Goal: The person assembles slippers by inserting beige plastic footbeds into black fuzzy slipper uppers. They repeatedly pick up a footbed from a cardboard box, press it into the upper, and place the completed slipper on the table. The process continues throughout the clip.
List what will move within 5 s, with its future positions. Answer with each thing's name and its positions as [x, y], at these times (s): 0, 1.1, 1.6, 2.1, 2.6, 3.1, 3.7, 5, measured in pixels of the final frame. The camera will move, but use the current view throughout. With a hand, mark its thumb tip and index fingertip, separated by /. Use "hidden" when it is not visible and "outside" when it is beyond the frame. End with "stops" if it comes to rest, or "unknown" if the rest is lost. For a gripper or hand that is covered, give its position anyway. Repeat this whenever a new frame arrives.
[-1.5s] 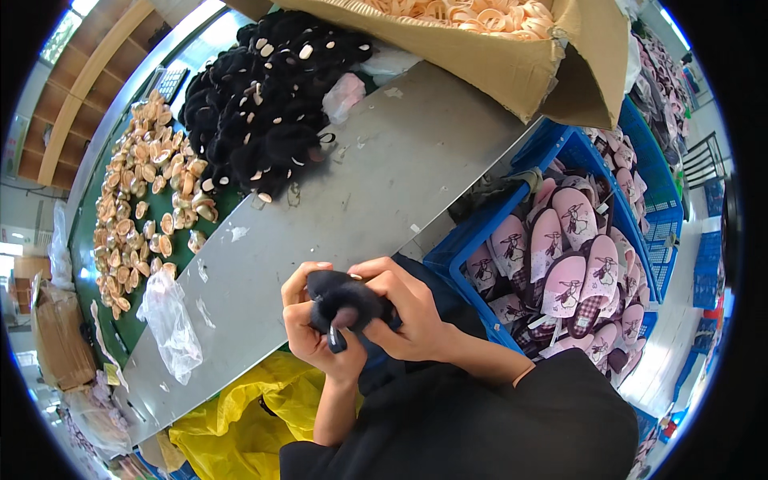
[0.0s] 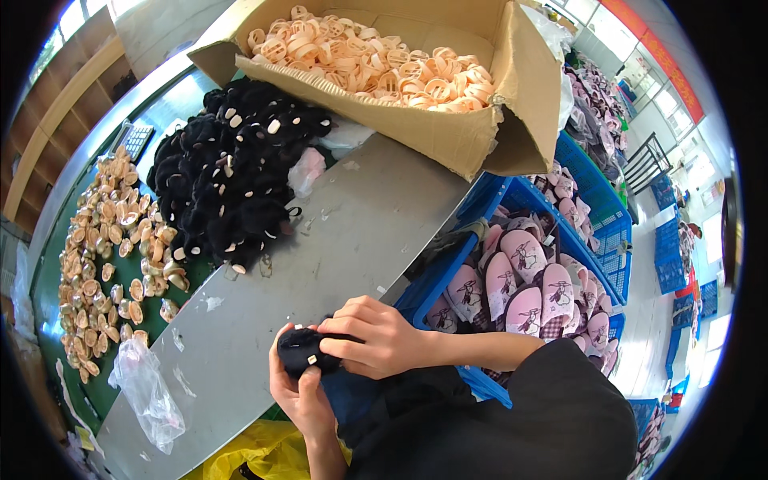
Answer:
black plush toy: [310, 349] [305, 333] [308, 346] [319, 340] [296, 367] [302, 363] [295, 379] [303, 370]
beige slotted plastic cap: hidden hidden hidden [426, 61] [317, 357] [314, 344] [315, 365] [314, 355]
left hand: [315, 369]/[287, 327] [309, 351]/[289, 328] [302, 361]/[283, 337] [314, 359]/[292, 332] [317, 368]/[299, 348] [313, 372]/[300, 353] [318, 379]/[306, 360] [326, 375]/[302, 372]
right hand: [340, 355]/[326, 345] [407, 98]/[407, 92] [399, 89]/[389, 69] [402, 51]/[407, 55] [307, 388]/[284, 337] [330, 362]/[296, 324] [338, 365]/[293, 354] [296, 288]/[307, 335]

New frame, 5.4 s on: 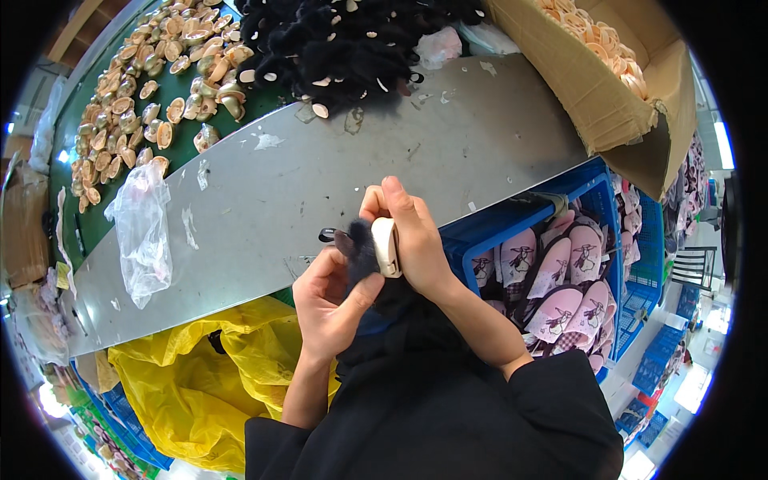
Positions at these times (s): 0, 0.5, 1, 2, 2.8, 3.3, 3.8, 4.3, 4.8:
black plush toy: [361, 250] [363, 258] [365, 253] [352, 252] [354, 265] [343, 262] [359, 238] [319, 244] hidden
beige slotted plastic cap: [386, 247] [391, 265] [398, 263] [381, 265] [381, 270] [368, 260] [381, 264] hidden hidden
left hand: [380, 276]/[367, 259] [373, 276]/[369, 259] [379, 276]/[371, 254] [370, 278]/[349, 288] [363, 275]/[349, 264] [321, 254]/[330, 250] [368, 259]/[356, 256] [334, 271]/[321, 272] [181, 408]/[166, 401]
right hand: [389, 180]/[376, 231] [367, 229]/[386, 242] [373, 233]/[391, 240] [353, 216]/[372, 233] [350, 243]/[376, 246] [353, 271]/[384, 246] [380, 220]/[374, 219] [316, 201]/[322, 192] [386, 179]/[388, 184]

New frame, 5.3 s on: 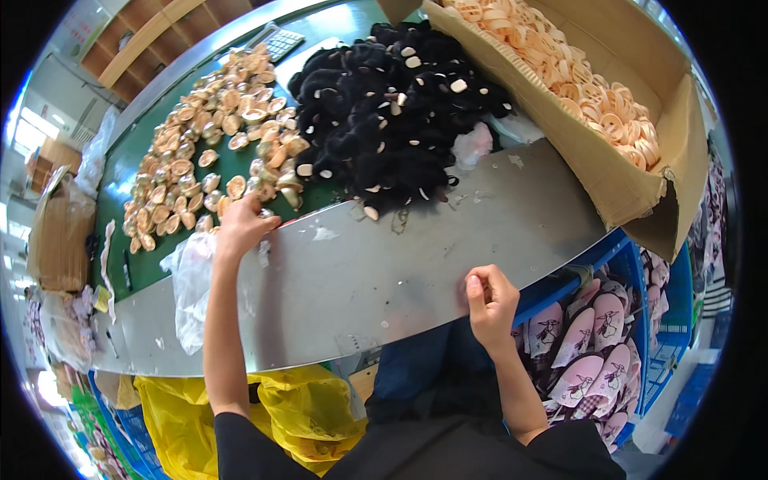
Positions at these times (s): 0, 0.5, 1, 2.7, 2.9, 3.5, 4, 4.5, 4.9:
gold plastic shell piece: [263, 214] [422, 284] [504, 280] [448, 324] [445, 325] [449, 312] [448, 305] [455, 306] [456, 304]
black plush toy: hidden hidden [393, 168] [408, 347] [402, 342] [410, 341] [410, 337] [421, 349] [403, 331]
left hand: [272, 222]/[256, 217] [415, 298]/[406, 264] [398, 189]/[403, 162] [413, 366]/[408, 332] [387, 338]/[394, 325] [408, 347]/[399, 313] [395, 337]/[395, 310] [412, 360]/[416, 317] [413, 330]/[398, 299]
right hand: [470, 275]/[469, 282] [418, 296]/[423, 258] [493, 287]/[494, 277] [416, 322]/[423, 321] [414, 336]/[414, 308] [420, 312]/[428, 317] [422, 302]/[426, 306] [430, 301]/[433, 310] [434, 304]/[445, 285]

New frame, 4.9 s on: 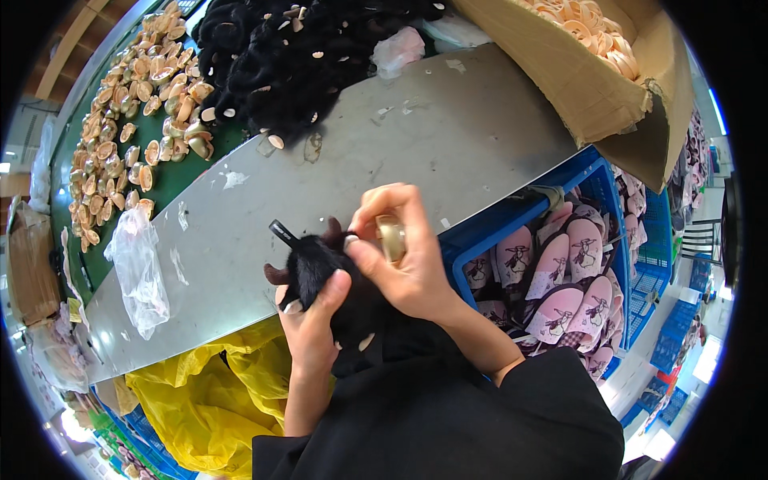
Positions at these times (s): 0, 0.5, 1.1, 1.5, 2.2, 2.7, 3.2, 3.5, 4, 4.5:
gold plastic shell piece: [391, 239] [395, 261] [373, 258] [360, 263] [398, 250] [394, 245] [393, 237] [372, 242] [374, 266] [380, 264]
black plush toy: [329, 278] [318, 271] [326, 274] [325, 262] [353, 285] [363, 293] [378, 299] [345, 275] [336, 276] [338, 268]
left hand: [340, 276]/[324, 239] [321, 261]/[315, 233] [336, 276]/[334, 265] [340, 275]/[338, 262] [346, 278]/[353, 265] [332, 296]/[354, 258] [393, 333]/[393, 299] [367, 283]/[357, 268] [343, 277]/[343, 262] [344, 272]/[347, 256]
right hand: [360, 241]/[371, 216] [372, 261]/[365, 244] [349, 258]/[363, 231] [346, 281]/[342, 229] [366, 259]/[374, 257] [365, 248]/[371, 255] [365, 236]/[368, 246] [355, 231]/[359, 240] [354, 294]/[352, 241] [339, 273]/[365, 229]

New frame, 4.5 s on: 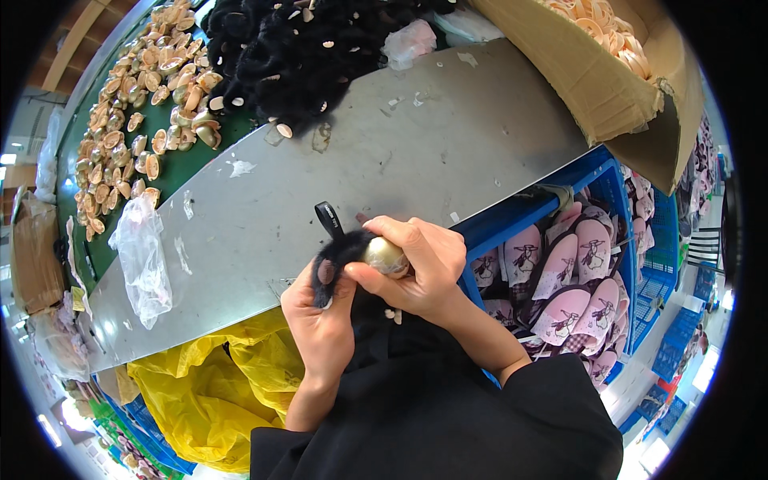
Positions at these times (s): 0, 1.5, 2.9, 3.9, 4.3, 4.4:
gold plastic shell piece: [386, 257] [370, 330] hidden hidden hidden hidden
black plush toy: [343, 259] [341, 325] [310, 286] [341, 287] [336, 286] [332, 281]
left hand: [350, 264]/[353, 247] [346, 340]/[325, 327] [316, 310]/[281, 243] [353, 302]/[324, 278] [318, 307]/[303, 270] [317, 302]/[302, 269]
right hand: [344, 264]/[373, 220] [387, 345]/[333, 290] [335, 310]/[335, 285] [386, 266]/[375, 228] outside outside

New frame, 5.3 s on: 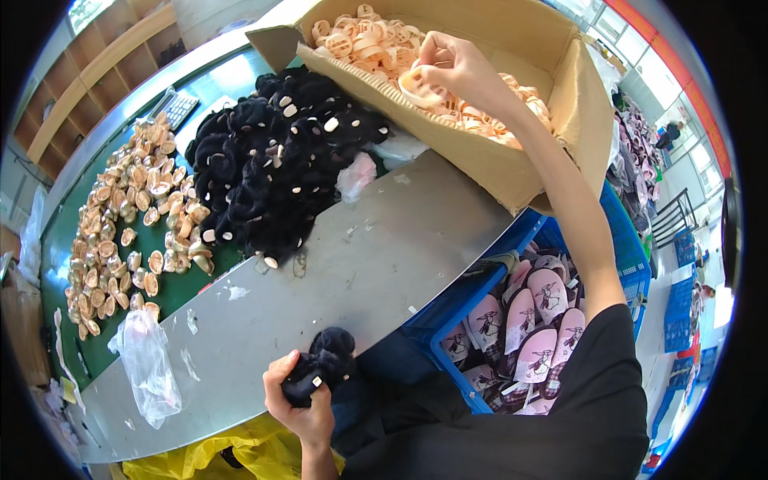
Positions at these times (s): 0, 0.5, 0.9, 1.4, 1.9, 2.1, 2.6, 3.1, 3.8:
black plush toy: [319, 366] [313, 390] [316, 373] [307, 395] [309, 391] [314, 387] [287, 368] [295, 365] [298, 361]
beige slotted plastic cap: [420, 86] [310, 361] [354, 365] [316, 380] [327, 386] [332, 389] [307, 370] [314, 370] hidden
left hand: [316, 383]/[294, 357] [337, 372]/[311, 358] [332, 378]/[308, 364] [341, 378]/[313, 364] [341, 376]/[291, 367] [336, 380]/[291, 369] [292, 370]/[268, 362] [290, 378]/[291, 377] [315, 366]/[309, 374]
right hand: [431, 78]/[430, 76] [310, 376]/[298, 351] [331, 389]/[332, 352] [313, 371]/[316, 366] [302, 372]/[320, 367] [310, 356]/[328, 367] [288, 327]/[305, 347] [299, 378]/[328, 358] [307, 342]/[300, 341]

